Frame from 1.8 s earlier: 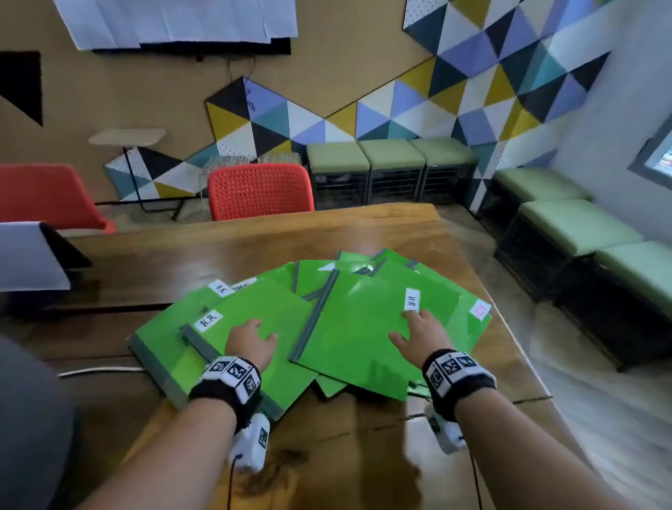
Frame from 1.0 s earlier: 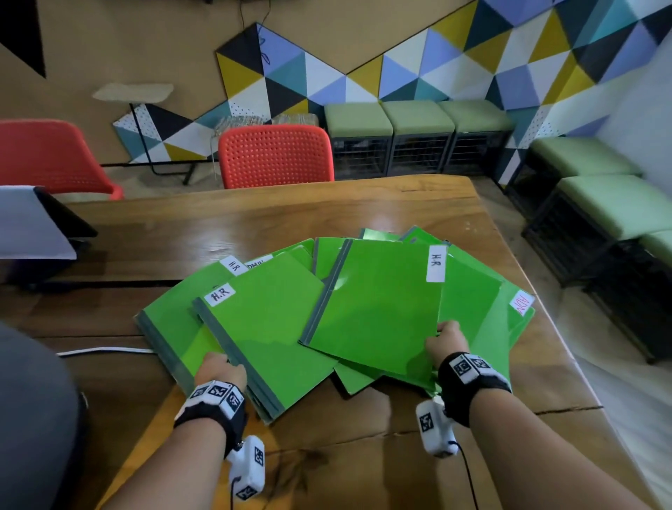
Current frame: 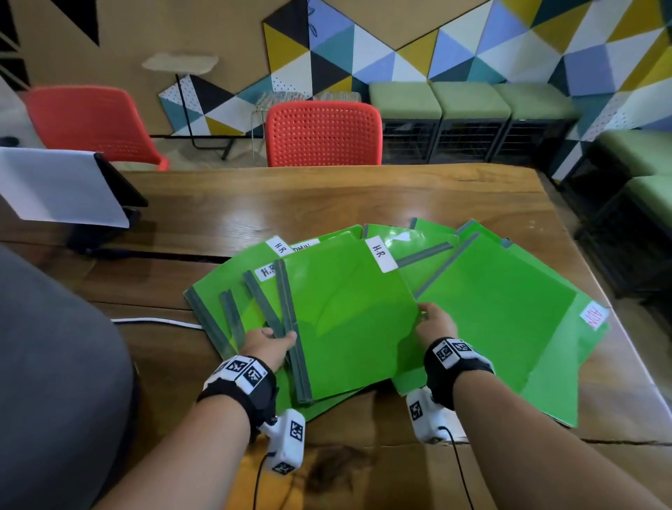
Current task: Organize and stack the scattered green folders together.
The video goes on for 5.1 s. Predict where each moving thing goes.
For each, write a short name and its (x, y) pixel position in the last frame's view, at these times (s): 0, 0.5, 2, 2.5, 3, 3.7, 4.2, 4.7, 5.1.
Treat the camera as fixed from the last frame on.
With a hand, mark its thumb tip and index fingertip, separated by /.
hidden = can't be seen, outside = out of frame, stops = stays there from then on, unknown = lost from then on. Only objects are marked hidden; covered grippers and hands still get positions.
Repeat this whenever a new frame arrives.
green folder labelled H.R: (349, 315) (306, 291) (331, 284) (402, 307) (462, 308) (427, 314) (452, 315) (461, 333) (425, 327)
green folder with black Security label: (242, 310) (214, 295) (216, 251) hidden hidden hidden hidden hidden hidden
plain green folder: (494, 310) (494, 310) (494, 310) (494, 310) (549, 320) hidden hidden hidden hidden
green folder labelled H.R: (425, 271) (425, 271) (425, 271) (425, 271) (425, 271) (404, 294) (390, 309) (400, 303) (351, 328)
left hand: (298, 333)/(275, 332) (245, 326)/(234, 299) (181, 292)/(183, 296) (353, 293)/(335, 294) (418, 286)/(412, 289) (382, 304)/(366, 289) (387, 291)/(380, 268) (379, 292)/(369, 292) (326, 342)/(326, 320)
right hand: (429, 326)/(419, 305) (379, 322)/(396, 293) (400, 296)/(408, 272) (464, 325)/(477, 305) (540, 358)/(560, 352) (509, 329)/(497, 322) (512, 326)/(529, 318) (525, 345)/(541, 338) (491, 340)/(505, 331)

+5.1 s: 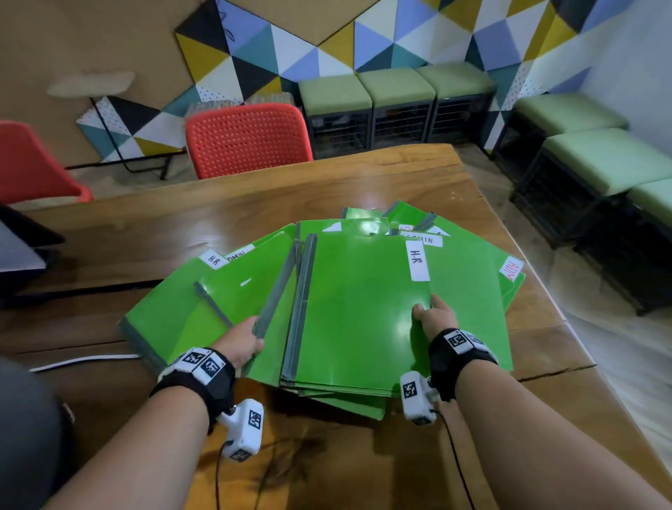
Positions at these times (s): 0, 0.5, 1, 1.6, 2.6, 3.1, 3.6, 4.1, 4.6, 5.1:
green folder labelled H.R: (273, 326) (290, 332) (287, 325) (250, 344) hidden hidden hidden hidden hidden hidden
green folder with black ADMIN label: (464, 294) (464, 294) (440, 300) (352, 328) (290, 322) (299, 332) (268, 346) hidden hidden hidden
green folder with red SECURITY label: hidden hidden hidden (443, 309) (413, 298) (409, 295) (328, 256) (283, 338) (328, 380) (339, 382)
left hand: (262, 345)/(263, 323) (250, 351)/(221, 341) (237, 357)/(215, 353) (248, 343)/(227, 358) (251, 345)/(218, 340) (254, 368)/(217, 357) (226, 368)/(204, 369) (240, 361)/(209, 346) (274, 380)/(255, 335) (275, 393)/(253, 350)
right hand: (416, 310)/(431, 299) (376, 323)/(383, 303) (373, 343)/(386, 304) (300, 376)/(301, 369) (415, 329)/(436, 316) (447, 316)/(462, 310) (394, 240)/(391, 225) (345, 329)/(364, 304) (403, 340)/(407, 293) (421, 383)/(419, 349)

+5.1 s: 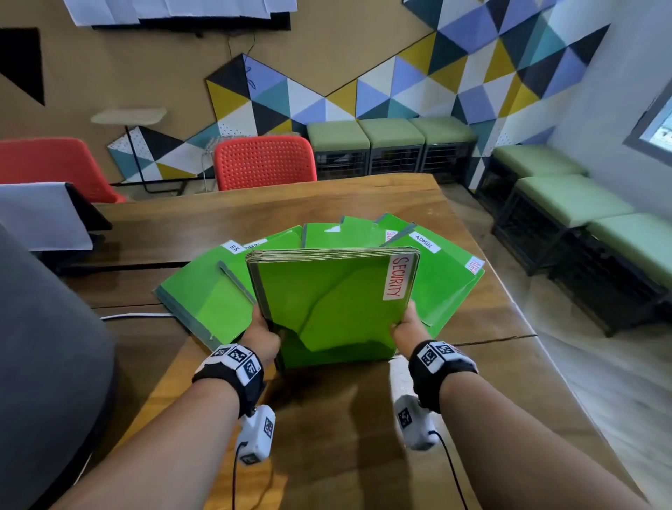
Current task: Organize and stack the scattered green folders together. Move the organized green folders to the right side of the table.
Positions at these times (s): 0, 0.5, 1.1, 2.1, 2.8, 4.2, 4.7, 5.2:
green folder with red SECURITY label: (334, 307) (334, 311) (450, 407) (482, 422) (504, 366) stops
green folder with black ADMIN label: (436, 279) (436, 279) (436, 279) (436, 279) (406, 271) (326, 275) (308, 288) (328, 273)
green folder labelled H.R: (202, 294) (202, 294) (202, 294) (202, 294) (202, 294) (202, 294) (211, 294) (219, 273)
green folder with small white mark: (239, 271) (239, 271) (239, 271) (239, 271) (274, 270) hidden hidden (262, 267)
green folder with torn label: (331, 237) (331, 237) (331, 237) (331, 237) (331, 237) (264, 270) hidden hidden
left hand: (283, 331)/(268, 301) (282, 329)/(269, 317) (414, 410)/(395, 410) (379, 345)/(371, 350) (274, 294)/(260, 279) (264, 269)/(247, 265) (234, 295)/(222, 285) (200, 292)/(187, 284)
right hand: (394, 325)/(394, 303) (402, 328)/(403, 307) (527, 402)/(524, 388) (447, 344)/(450, 336) (391, 322)/(383, 287) (364, 274)/(371, 264) (344, 283)/(354, 271) (365, 275)/(379, 265)

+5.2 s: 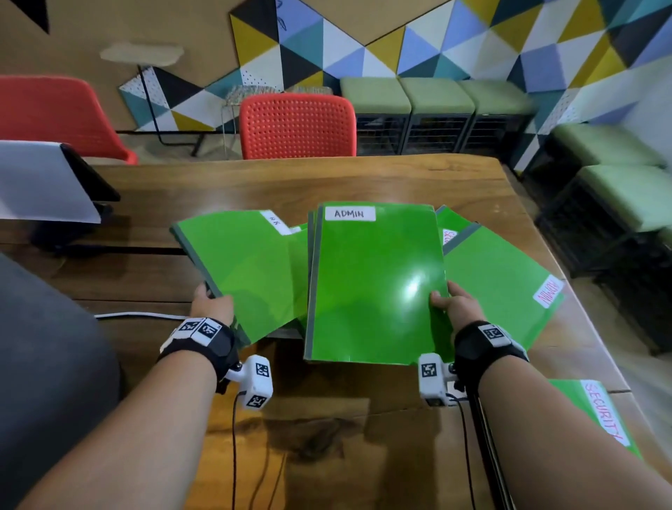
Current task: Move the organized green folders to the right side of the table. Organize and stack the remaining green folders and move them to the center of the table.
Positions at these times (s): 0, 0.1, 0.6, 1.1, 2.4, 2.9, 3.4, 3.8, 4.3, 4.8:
green folder with black ADMIN label: (376, 284) (373, 268) (385, 298) (388, 286) (381, 349) (395, 332) (536, 453) (573, 497) (569, 499) (582, 408)
green folder labelled H.R: (244, 268) (260, 263) (342, 362) (342, 362) hidden hidden hidden hidden hidden hidden
green folder with small white mark: (299, 273) (298, 273) (292, 271) (291, 259) hidden hidden hidden hidden hidden hidden
green folder with black ADMIN label: (293, 232) (293, 232) (293, 232) (290, 210) hidden hidden hidden hidden hidden hidden
green folder with red ADMIN label: (499, 284) (499, 284) (499, 284) (499, 284) (499, 284) (499, 284) (499, 284) (499, 284) (499, 284) (482, 287)
left hand: (224, 303)/(208, 288) (240, 295)/(225, 272) (286, 296)/(284, 289) (281, 280)/(264, 275) (330, 364)/(300, 316) (325, 358)/(314, 344) (502, 466)/(458, 434) outside (504, 433)/(472, 443) (377, 316)/(358, 307)
right hand: (428, 298)/(443, 284) (424, 291)/(439, 279) (429, 309)/(447, 297) (435, 304)/(449, 292) (460, 374)/(458, 310) (476, 365)/(482, 341) (651, 472)/(638, 443) outside/(656, 473) (625, 453)/(617, 425) (509, 334)/(524, 326)

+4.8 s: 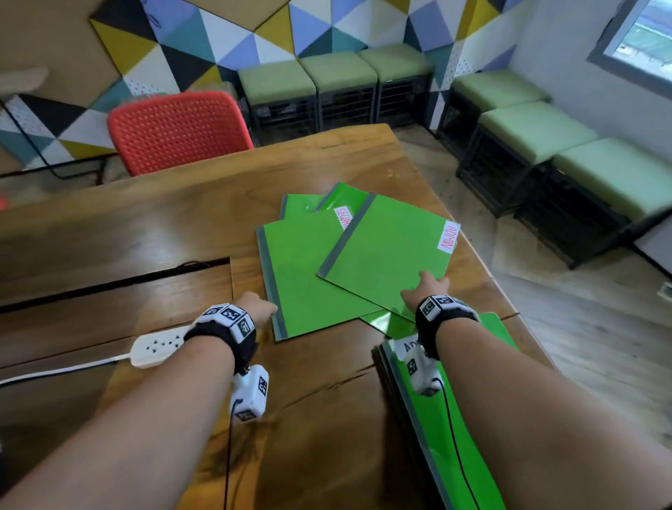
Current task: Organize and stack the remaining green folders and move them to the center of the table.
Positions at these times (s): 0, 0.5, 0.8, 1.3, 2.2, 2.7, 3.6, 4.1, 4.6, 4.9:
green folder with red ADMIN label: (391, 252) (357, 246) (343, 244) (363, 239) (310, 268) (293, 223) (306, 265) (409, 377) (485, 433) (487, 429)
green folder with red SECURITY label: (302, 279) (293, 287) (290, 269) (310, 279) hidden hidden hidden hidden hidden hidden
plain green folder: (300, 205) (300, 205) (300, 205) (291, 222) (242, 250) hidden hidden hidden hidden hidden
plain green folder: (346, 197) (346, 197) (346, 197) (346, 197) (313, 349) (319, 130) hidden hidden hidden hidden
left hand: (274, 311)/(258, 306) (274, 289)/(263, 283) (275, 254)/(265, 251) (292, 265)/(284, 245) (274, 280)/(247, 273) (242, 263)/(231, 241) (251, 289)/(242, 287) (361, 390)/(339, 376) (445, 461)/(413, 449) (447, 446)/(424, 437)
right hand: (403, 293)/(419, 281) (380, 298)/(377, 272) (373, 281)/(388, 263) (406, 258)/(421, 253) (362, 273)/(365, 262) (353, 238)/(360, 212) (387, 264)/(384, 243) (496, 369)/(495, 356) (558, 403)/(546, 389) (553, 404)/(545, 404)

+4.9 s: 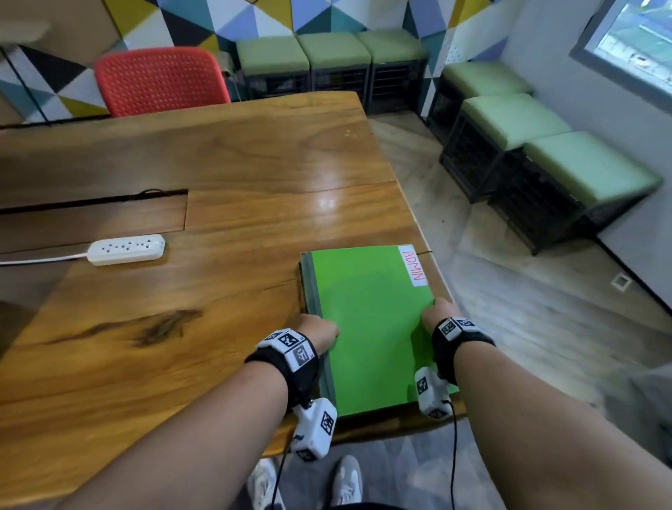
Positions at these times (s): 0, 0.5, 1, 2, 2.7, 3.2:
green folder with red ADMIN label: (373, 326) (364, 333) (302, 258) (291, 257) (242, 225) (240, 223)
left hand: (335, 333)/(324, 332) (318, 331)/(298, 334) (249, 278)/(234, 250) (248, 304)/(232, 297) (195, 243)/(174, 250) (198, 248)/(183, 256)
right hand: (434, 314)/(431, 318) (418, 321)/(418, 324) (365, 262)/(366, 229) (364, 280)/(359, 266) (303, 236)/(305, 240) (299, 238)/(305, 240)

